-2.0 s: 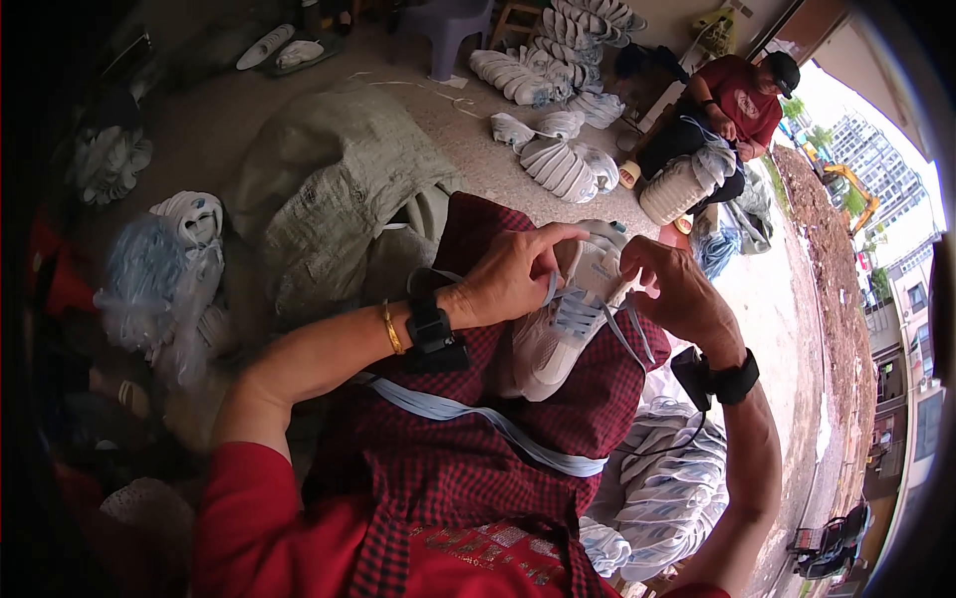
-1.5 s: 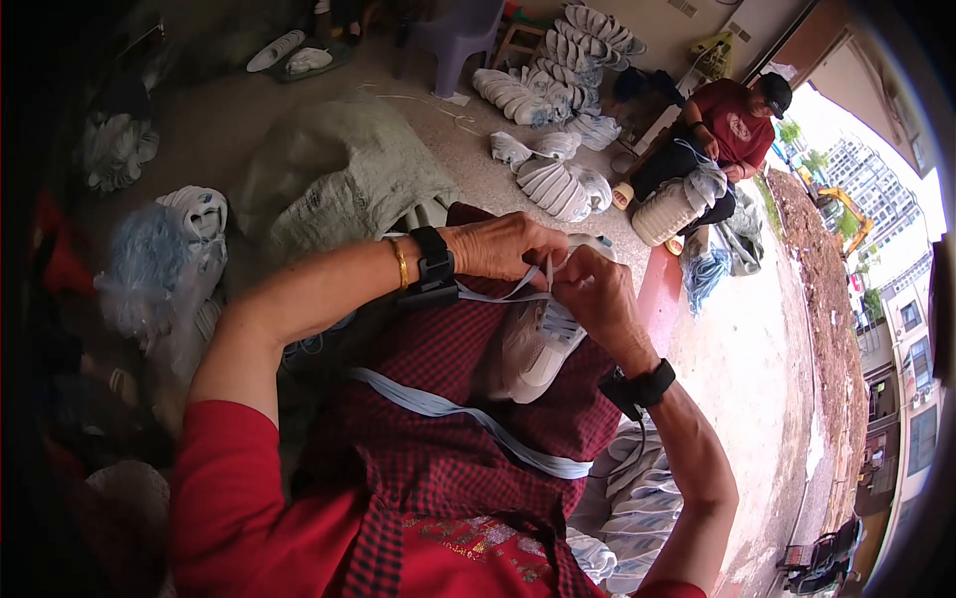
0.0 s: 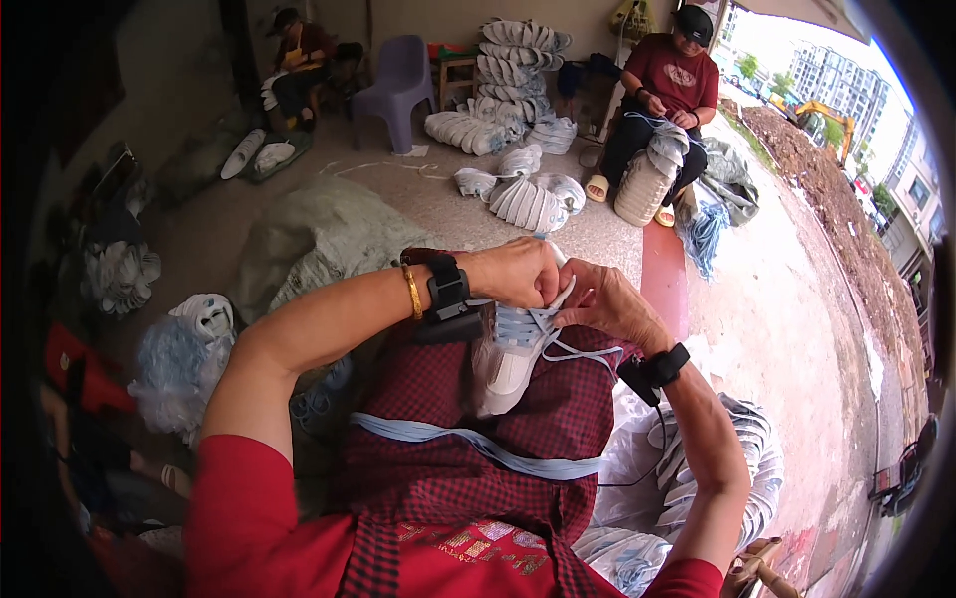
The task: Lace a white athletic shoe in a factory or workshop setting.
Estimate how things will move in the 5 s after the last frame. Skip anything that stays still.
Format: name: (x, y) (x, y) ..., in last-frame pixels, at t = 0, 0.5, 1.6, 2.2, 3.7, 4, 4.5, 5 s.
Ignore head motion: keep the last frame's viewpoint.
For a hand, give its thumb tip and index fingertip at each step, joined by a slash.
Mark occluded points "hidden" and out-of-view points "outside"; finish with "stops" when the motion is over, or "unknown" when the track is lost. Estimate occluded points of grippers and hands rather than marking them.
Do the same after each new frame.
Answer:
light blue shoelace: (526, 323) (531, 321) (531, 315) (526, 310) (533, 305) (524, 313) (534, 327) (532, 326)
left hand: (535, 300)/(541, 302) (542, 303)/(546, 304) (488, 288)/(498, 264) (461, 267)/(456, 263) (348, 253)/(355, 246) (453, 252)/(466, 246) (539, 288)/(543, 291) (536, 291)/(545, 292)
right hand: (555, 324)/(562, 292) (560, 320)/(569, 283) (588, 307)/(584, 291) (592, 303)/(586, 295) (713, 344)/(712, 332) (590, 298)/(589, 298) (572, 304)/(577, 304) (556, 307)/(561, 287)

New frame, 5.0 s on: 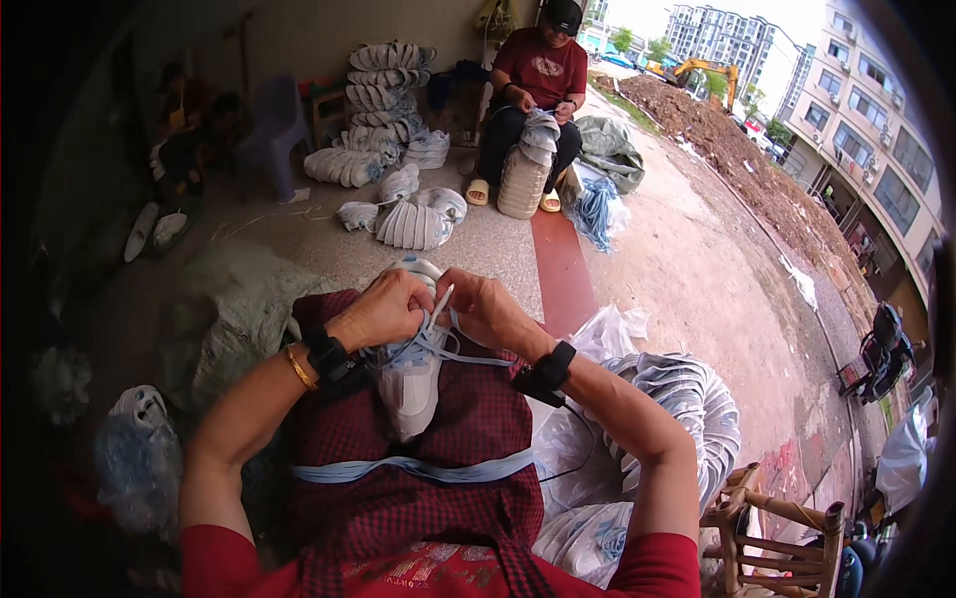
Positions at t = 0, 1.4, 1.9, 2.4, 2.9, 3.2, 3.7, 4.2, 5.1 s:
light blue shoelace: (423, 344) (409, 338) (416, 331) (412, 333) (411, 334) (415, 331) (410, 331) (408, 328) (405, 336)
left hand: (417, 311)/(427, 309) (344, 303)/(346, 295) (241, 250)/(244, 239) (295, 311)/(301, 285) (384, 336)/(376, 334) (398, 351)/(380, 321) (366, 314)/(361, 311) (303, 319)/(309, 297) (340, 332)/(322, 345)
right hand: (441, 321)/(440, 300) (454, 283)/(443, 275) (477, 330)/(457, 313) (459, 289)/(467, 306) (457, 293)/(454, 310) (516, 269)/(505, 278) (524, 257)/(514, 281) (510, 261)/(498, 285) (433, 289)/(424, 283)

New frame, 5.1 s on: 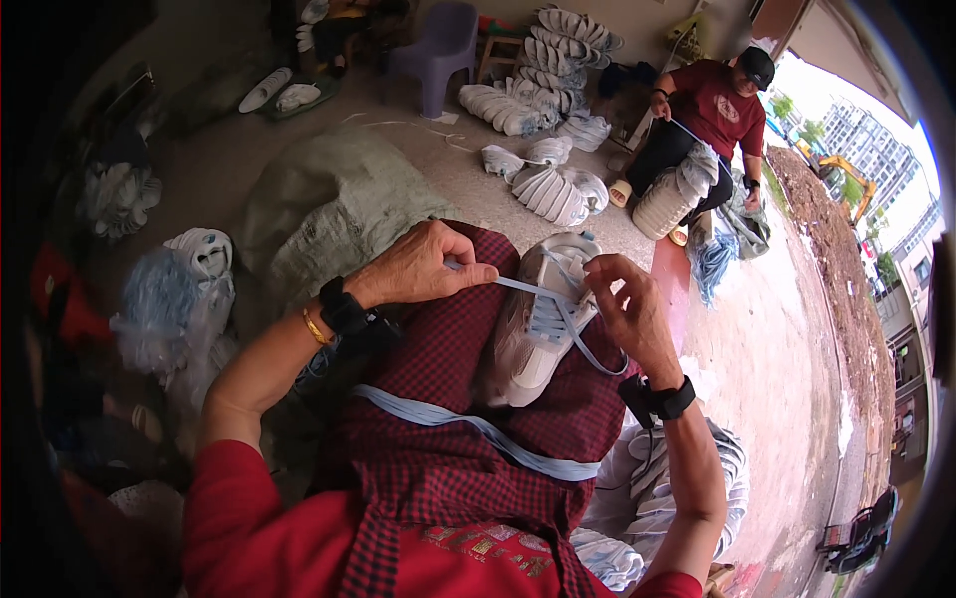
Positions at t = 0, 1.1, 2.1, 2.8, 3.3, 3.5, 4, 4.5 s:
left hand: (491, 277)/(460, 279) (218, 211)/(227, 194) (525, 276)/(538, 268) (534, 281)/(546, 260) (523, 255)/(525, 254) (480, 224)/(480, 224) (477, 264)/(497, 247) (510, 230)/(503, 232)
right hand: (598, 280)/(591, 270) (594, 266)/(574, 241) (563, 291)/(559, 254) (565, 287)/(567, 254) (590, 283)/(587, 267) (699, 305)/(699, 299) (671, 338)/(670, 334) (626, 288)/(625, 305)

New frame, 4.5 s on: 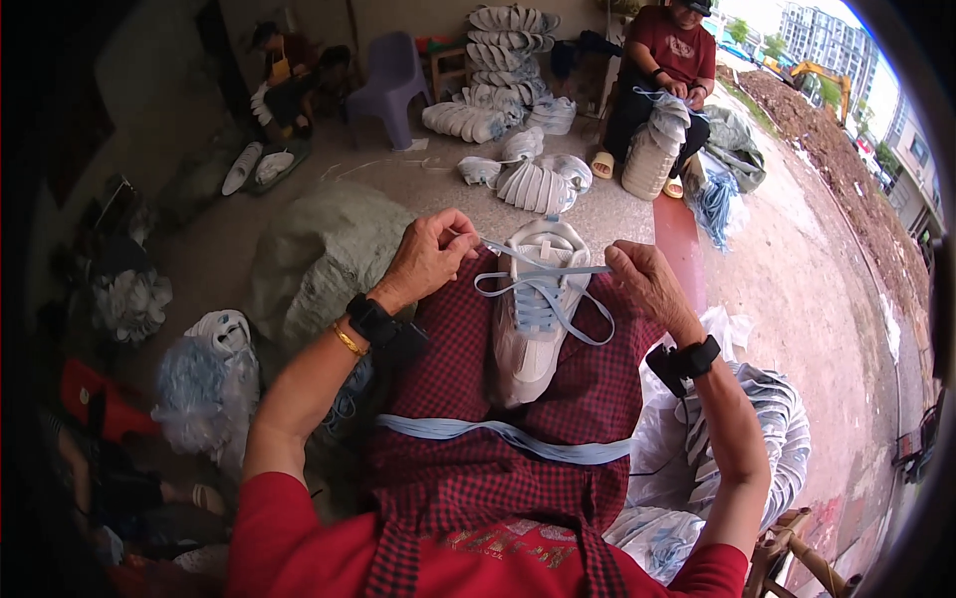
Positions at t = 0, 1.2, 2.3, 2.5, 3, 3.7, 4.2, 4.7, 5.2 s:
left hand: (476, 236)/(472, 240) (374, 256)/(380, 248) (551, 272)/(558, 268) (553, 271)/(560, 267) (555, 267)/(561, 263) (478, 253)/(478, 244) (501, 264)/(501, 260) (503, 272)/(508, 260) (511, 256)/(506, 252)
right hand: (605, 257)/(613, 273) (678, 285)/(673, 277) (585, 267)/(587, 271) (579, 279)/(585, 278) (574, 277)/(582, 273) (617, 259)/(601, 245) (540, 270)/(524, 236) (540, 271)/(525, 234) (557, 253)/(550, 237)

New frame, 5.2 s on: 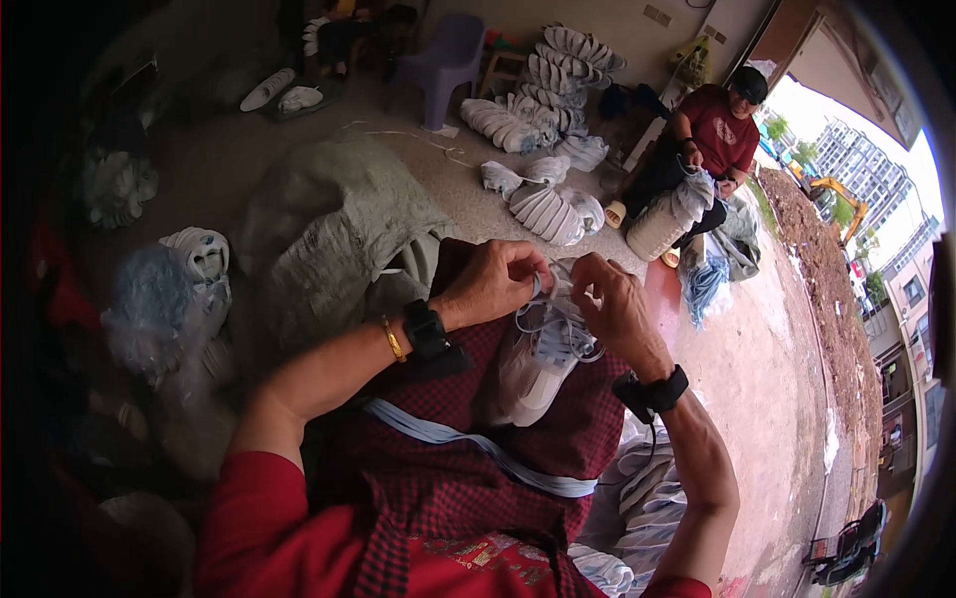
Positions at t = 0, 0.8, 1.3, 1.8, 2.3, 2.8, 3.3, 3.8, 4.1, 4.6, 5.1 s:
white sneaker with blue laces: (547, 344) (597, 325) (669, 334) (675, 308) hidden hidden hidden hidden hidden hidden hidden
light blue shoelace: (559, 329) (619, 303) (721, 289) (703, 313) hidden hidden hidden hidden hidden hidden hidden
white unlaced sneaker: hidden (524, 354) (539, 341) (371, 178) (543, 326) (544, 336) (552, 336) stops
light blue shoelace: hidden hidden hidden hidden hidden hidden hidden (475, 417) (512, 424) (485, 448) (564, 382)
bundle of light blue shoelaces: (478, 440) (478, 440) (478, 440) (478, 440) (478, 440) (478, 440) (478, 440) (485, 431) (490, 457) stops
left hand: (545, 283)/(540, 278) (510, 283)/(521, 271) (563, 283)/(555, 276) (342, 124)/(397, 134) (556, 251)/(549, 251) (567, 260)/(550, 254) (522, 332)/(512, 325) (460, 405)/(454, 401) (487, 403)/(500, 399) (423, 441)/(431, 434) (455, 340)/(439, 385)
right hand: (585, 294)/(585, 278) (657, 283)/(652, 277) (687, 318)/(676, 299) (700, 293)/(691, 282) (630, 302)/(623, 283) (592, 311)/(596, 288) (572, 437)/(574, 426) (556, 466)/(555, 454) (529, 435)/(523, 419) (527, 452)/(520, 452) (666, 422)/(663, 433)

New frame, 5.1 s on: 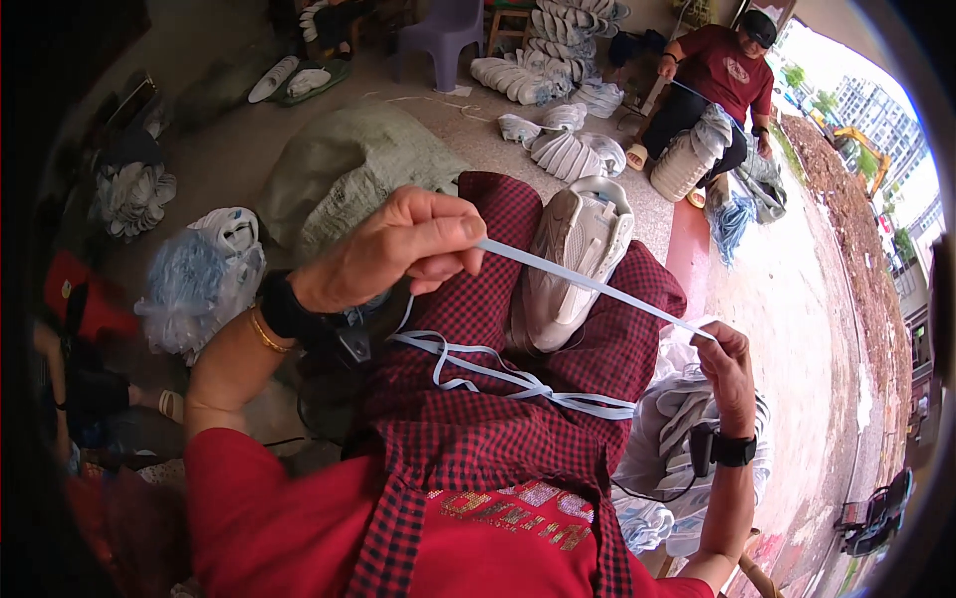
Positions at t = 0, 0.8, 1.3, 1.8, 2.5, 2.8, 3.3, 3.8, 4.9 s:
light blue shoelace: (590, 284) (626, 383) (594, 366) (584, 320) (590, 275) (587, 274) (584, 264) (589, 279) (558, 266)
left hand: (477, 229)/(465, 277) (615, 341)/(589, 350) (581, 347)/(557, 356) (579, 305)/(566, 314) (566, 263)/(563, 263) (571, 265)/(567, 262) (567, 269)/(568, 264) (495, 229)/(488, 227) (535, 257)/(535, 248)
right hand: (699, 339)/(696, 351) (686, 331)/(675, 304) (620, 367)/(612, 357) (594, 319)/(586, 323) (600, 283)/(602, 283) (600, 274)/(599, 281) (591, 275)/(594, 273) (603, 283)/(604, 280) (574, 272)/(587, 282)

